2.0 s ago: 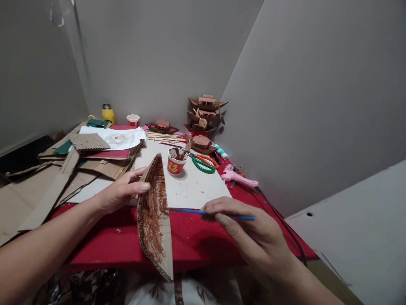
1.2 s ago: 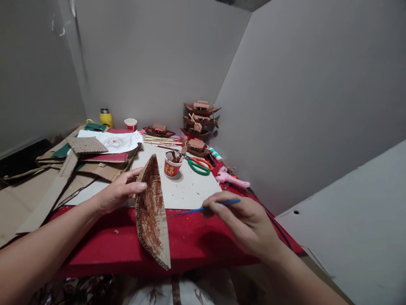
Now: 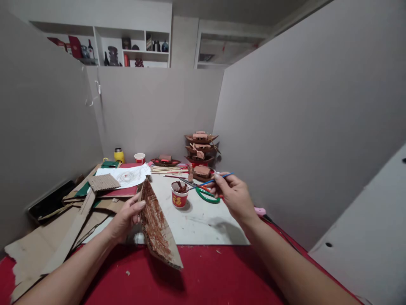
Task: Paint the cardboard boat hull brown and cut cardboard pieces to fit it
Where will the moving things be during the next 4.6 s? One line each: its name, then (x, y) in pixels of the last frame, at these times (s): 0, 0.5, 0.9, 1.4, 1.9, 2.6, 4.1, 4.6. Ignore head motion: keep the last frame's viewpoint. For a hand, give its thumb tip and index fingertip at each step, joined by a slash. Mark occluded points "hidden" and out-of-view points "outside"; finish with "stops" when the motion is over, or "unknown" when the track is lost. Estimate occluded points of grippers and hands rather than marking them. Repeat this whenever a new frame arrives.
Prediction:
brown painted cardboard boat hull: (158, 227) (158, 226) (159, 229) (160, 233) (160, 233) (160, 234) (161, 238) (161, 240)
blue paintbrush: (207, 183) (198, 215) (199, 225) (197, 223) (197, 231) (202, 233) (207, 249) (201, 243)
left hand: (148, 202)/(153, 190) (147, 205)/(153, 190) (148, 207)/(154, 190) (150, 211)/(157, 193) (150, 211)/(157, 193) (151, 213)/(158, 193) (153, 217)/(160, 196) (154, 219)/(162, 198)
right hand: (213, 174)/(212, 180) (205, 202)/(204, 210) (205, 210)/(205, 221) (202, 212)/(202, 220) (200, 220)/(200, 230) (207, 220)/(205, 229) (212, 236)/(209, 249) (206, 239)/(201, 247)

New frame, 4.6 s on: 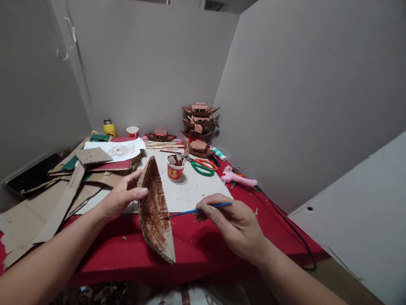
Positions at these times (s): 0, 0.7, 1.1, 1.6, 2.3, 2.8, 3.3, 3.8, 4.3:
brown painted cardboard boat hull: (155, 210) (155, 211) (155, 211) (155, 211) (151, 204) (134, 197) stops
blue paintbrush: (197, 211) (198, 213) (201, 214) (205, 229) (213, 212) (210, 194) (185, 156) (192, 151) (208, 157)
left hand: (148, 190)/(156, 171) (149, 191)/(157, 170) (149, 191)/(157, 171) (148, 191)/(156, 170) (141, 177)/(149, 170) (132, 166)/(146, 167) (133, 166)/(151, 172) (133, 166)/(149, 172) (131, 165)/(148, 170)
right hand: (204, 207)/(197, 214) (204, 210)/(198, 217) (210, 210)/(204, 218) (214, 218)/(208, 227) (223, 208)/(216, 211) (222, 190)/(214, 189) (184, 157)/(184, 161) (193, 149)/(192, 152) (216, 151)/(215, 155)

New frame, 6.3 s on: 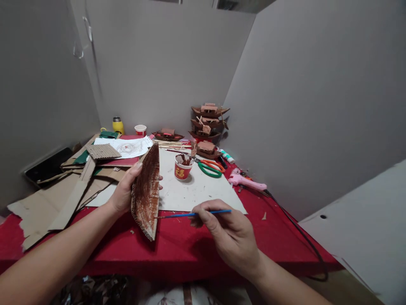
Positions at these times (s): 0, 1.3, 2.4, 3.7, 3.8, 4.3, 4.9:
blue paintbrush: (192, 214) (195, 231) (206, 246) (191, 203) (191, 208) (192, 200) (194, 202)
left hand: (142, 163)/(155, 165) (139, 162)/(152, 159) (136, 161)/(148, 158) (141, 164)/(156, 165) stops
right hand: (200, 215)/(195, 216) (203, 234)/(198, 233) (208, 246)/(200, 248) (196, 206)/(193, 203) (196, 208)/(193, 205) (198, 204)/(196, 201) (198, 206)/(196, 203)

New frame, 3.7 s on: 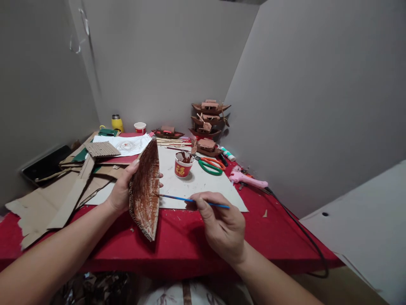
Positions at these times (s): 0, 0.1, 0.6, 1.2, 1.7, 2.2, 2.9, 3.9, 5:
brown painted cardboard boat hull: (145, 191) (146, 190) (145, 191) (145, 192) (144, 192) (141, 194) (140, 206) (141, 206) (143, 204)
blue paintbrush: (192, 201) (192, 206) (193, 198) (195, 201) (181, 216) (174, 215) (185, 178) (197, 174) (199, 178)
left hand: (141, 161)/(155, 162) (141, 161)/(156, 163) (140, 161)/(155, 165) (140, 162)/(155, 164) (137, 159)/(157, 164) (138, 159)/(161, 165) (146, 163)/(165, 170) (148, 166)/(165, 170) (147, 166)/(160, 170)
right hand: (196, 204)/(193, 201) (197, 206)/(194, 203) (198, 202)/(197, 199) (199, 204)/(196, 201) (185, 217)/(180, 216) (179, 217)/(173, 213) (191, 183)/(190, 178) (199, 177)/(198, 173) (202, 187)/(199, 184)

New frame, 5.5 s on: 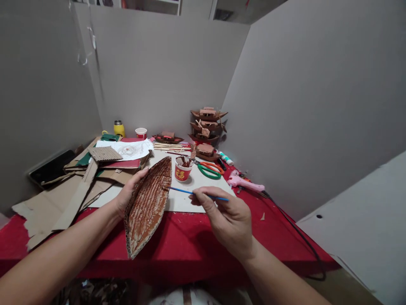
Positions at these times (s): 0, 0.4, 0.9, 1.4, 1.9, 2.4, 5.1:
brown painted cardboard boat hull: (148, 207) (147, 206) (147, 208) (150, 211) (151, 212) (150, 209) (169, 178)
blue paintbrush: (194, 194) (192, 211) (190, 213) (196, 191) (193, 193) (189, 205) (228, 151)
left hand: (150, 171)/(161, 173) (149, 170)/(161, 170) (154, 171)/(162, 170) (158, 174)/(166, 175) (159, 173)/(168, 175) (154, 171)/(162, 170) (152, 163)/(153, 163)
right hand: (197, 193)/(193, 191) (195, 210)/(190, 209) (197, 211)/(192, 211) (199, 194)/(197, 196) (194, 195)/(192, 199) (191, 205)/(189, 209) (238, 147)/(224, 150)

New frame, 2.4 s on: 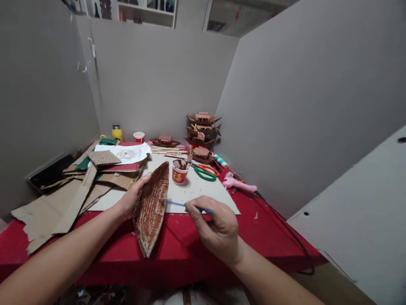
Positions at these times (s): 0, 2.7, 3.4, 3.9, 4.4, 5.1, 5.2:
brown painted cardboard boat hull: (151, 209) (167, 181) (175, 177) stops
blue paintbrush: (187, 206) (220, 155) (191, 162) (188, 149) (169, 145) stops
red paper cup of brown paint: (180, 171) (180, 171) (181, 169) (178, 153) (161, 151) stops
left hand: (153, 174)/(161, 174) (152, 167)/(152, 166) (147, 175)/(148, 171) (151, 174)/(150, 176) (157, 177)/(156, 180) (134, 160)/(132, 161) (104, 145)/(95, 145)
right hand: (189, 205)/(187, 209) (231, 151)/(218, 155) (180, 175)/(185, 153) (172, 157)/(177, 142) (159, 148)/(159, 145) (199, 174)/(194, 168) (200, 180)/(195, 176)

